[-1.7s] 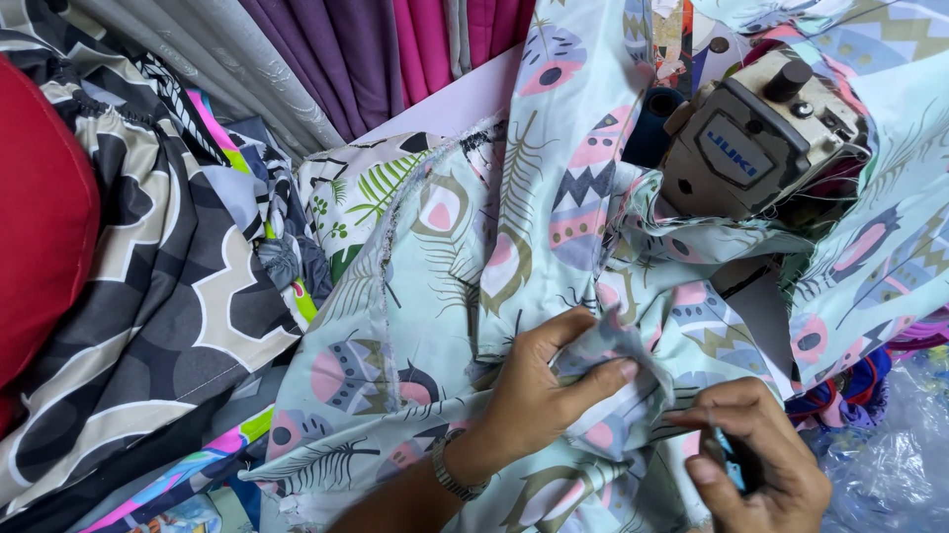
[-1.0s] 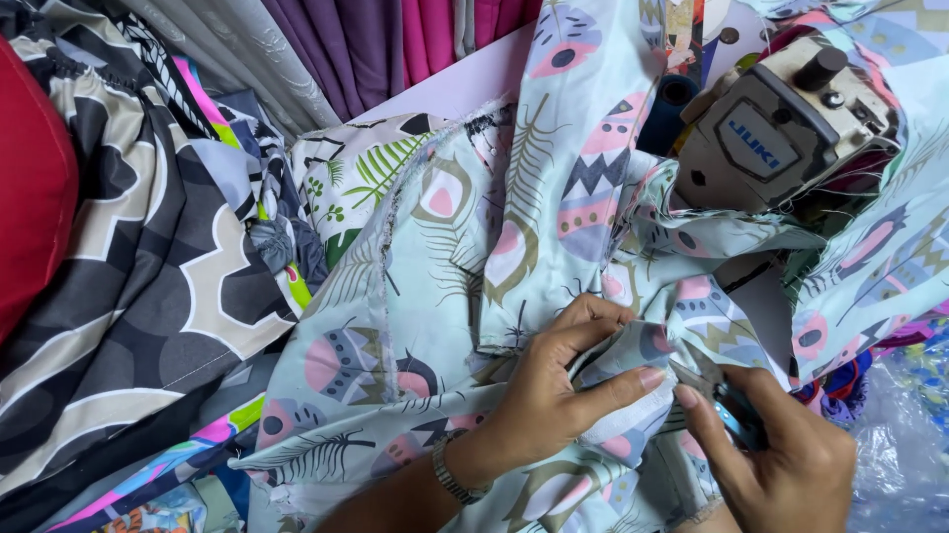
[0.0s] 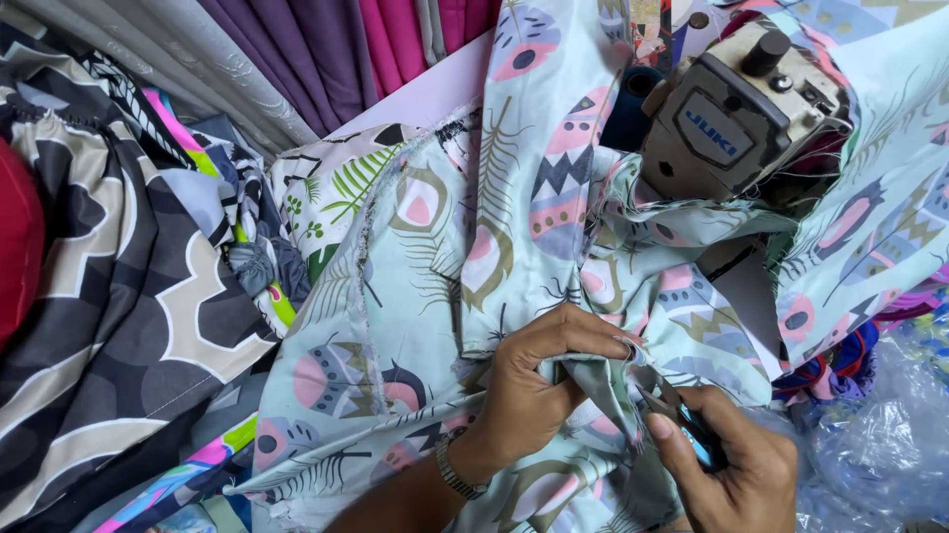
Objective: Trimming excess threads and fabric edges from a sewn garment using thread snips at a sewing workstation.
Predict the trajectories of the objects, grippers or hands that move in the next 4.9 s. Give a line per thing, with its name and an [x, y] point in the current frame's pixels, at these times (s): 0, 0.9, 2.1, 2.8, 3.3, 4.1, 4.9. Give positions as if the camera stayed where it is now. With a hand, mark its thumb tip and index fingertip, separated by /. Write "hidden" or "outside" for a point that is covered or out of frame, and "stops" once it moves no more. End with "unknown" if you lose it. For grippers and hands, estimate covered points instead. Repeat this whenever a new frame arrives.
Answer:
black and teal thread snips: [685, 422] [678, 416] [687, 423] [691, 427] [691, 424] [730, 397] [692, 430]
left hand: [625, 366]/[627, 356] [634, 367]/[625, 348] [631, 371]/[633, 363] [615, 367]/[634, 373] [631, 371]/[634, 372] [638, 380]/[642, 381] [620, 378]/[611, 361]
right hand: [655, 420]/[663, 412] [650, 414]/[666, 412] [662, 418]/[666, 412] [668, 416]/[672, 424] [666, 415]/[668, 425] [670, 381]/[671, 378] [689, 432]/[679, 419]

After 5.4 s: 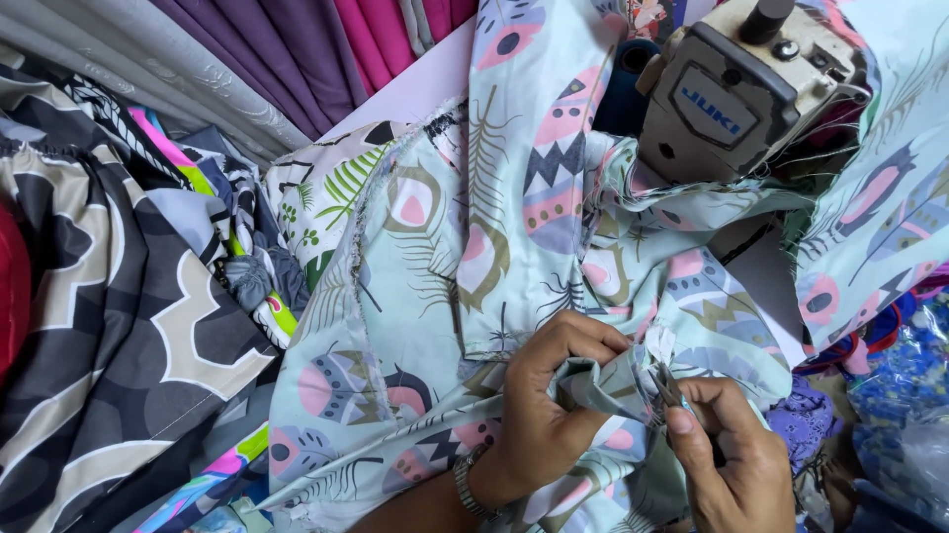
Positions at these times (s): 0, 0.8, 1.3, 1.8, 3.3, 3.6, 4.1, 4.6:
black and teal thread snips: [675, 400] [674, 389] [669, 387] [693, 381] [724, 406] [787, 378] [746, 389] [751, 392]
mint feather-print garment: [615, 397] [630, 401] [621, 395] [624, 392] [617, 352] [638, 387] [640, 358] [645, 360]
left hand: [623, 380]/[615, 371] [641, 392]/[636, 380] [627, 385]/[612, 384] [636, 379]/[613, 382] [639, 375]/[639, 374] [621, 354]/[644, 375] [660, 403]/[672, 396] [659, 389]/[674, 404]
right hand: [679, 408]/[671, 413] [679, 397]/[672, 398] [686, 396]/[666, 406] [714, 374]/[677, 398] [656, 400]/[653, 393] [732, 367]/[701, 362] [681, 388]/[682, 379] [701, 384]/[694, 388]

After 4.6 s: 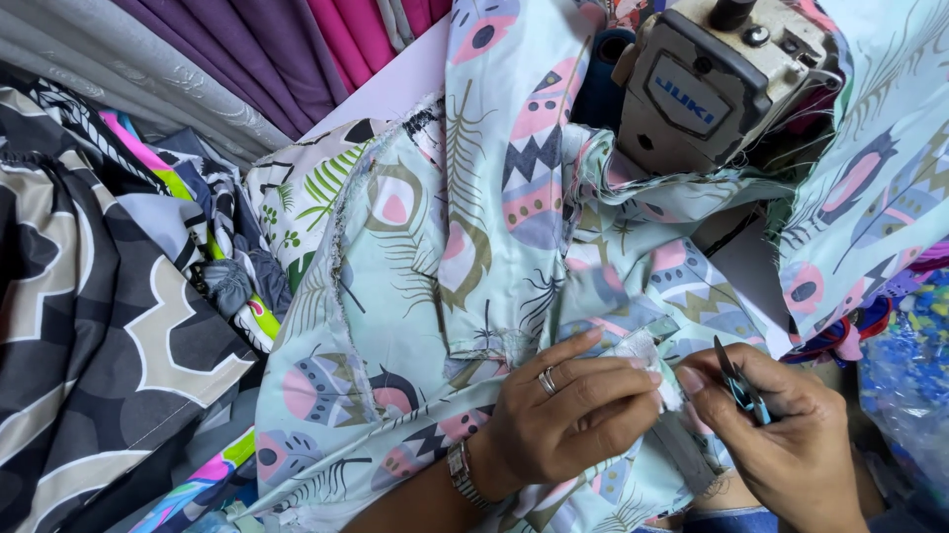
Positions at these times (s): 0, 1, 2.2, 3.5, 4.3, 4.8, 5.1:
black and teal thread snips: [738, 385] [697, 474] [696, 464] [756, 413] [684, 439] stops
left hand: [642, 386]/[657, 401] [651, 402]/[652, 413] [649, 413]/[650, 426] [624, 410]/[640, 403] [627, 400]/[641, 400] [627, 396]/[640, 399] [631, 402]/[639, 407]
right hand: [688, 378]/[682, 382] [702, 455]/[678, 508] [703, 449]/[684, 504] [684, 388]/[692, 396] [691, 428]/[673, 488] stops

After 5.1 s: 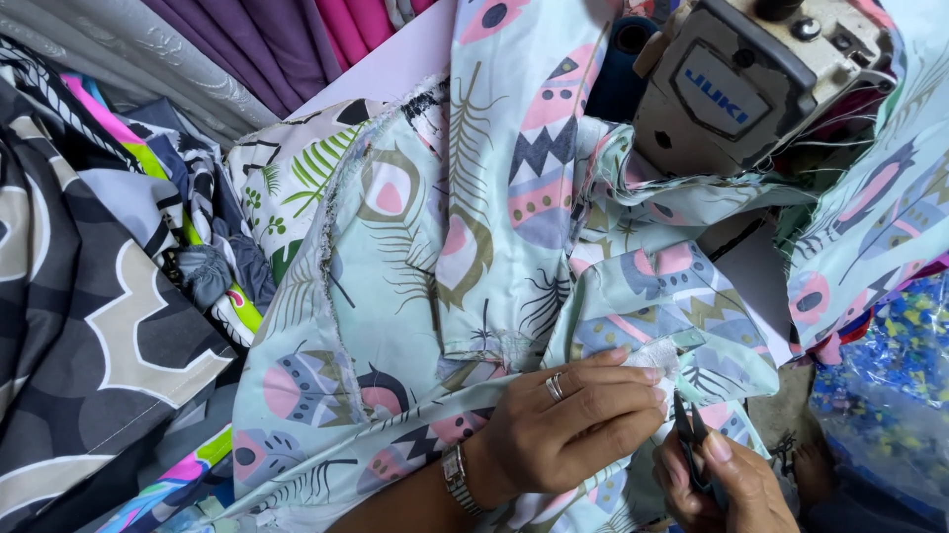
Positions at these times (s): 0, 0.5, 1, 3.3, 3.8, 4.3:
black and teal thread snips: [691, 437] [689, 436] [767, 430] hidden hidden [780, 419]
mint feather-print garment: [645, 363] [640, 360] [639, 367] [503, 422] [519, 409] [564, 398]
left hand: [655, 407]/[662, 412] [652, 416]/[660, 421] [656, 404]/[655, 418] [237, 455]/[243, 432] [306, 331]/[318, 280] [430, 433]/[430, 383]
right hand: [702, 432]/[681, 491] [694, 417]/[684, 471] [767, 456]/[737, 423] unknown

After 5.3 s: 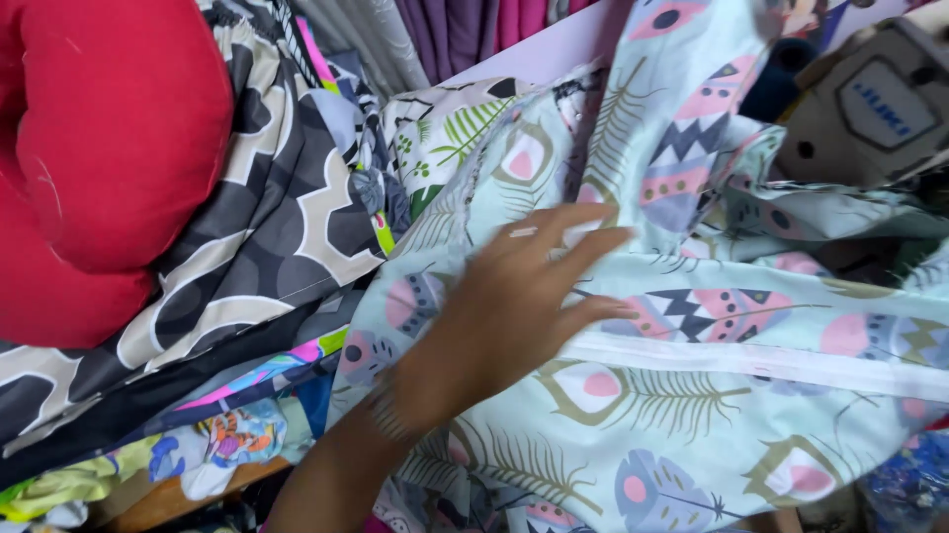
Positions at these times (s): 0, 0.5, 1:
mint feather-print garment: [687, 411] [708, 439] [675, 509]
left hand: [627, 319]/[631, 239] [792, 444]/[780, 416] unknown

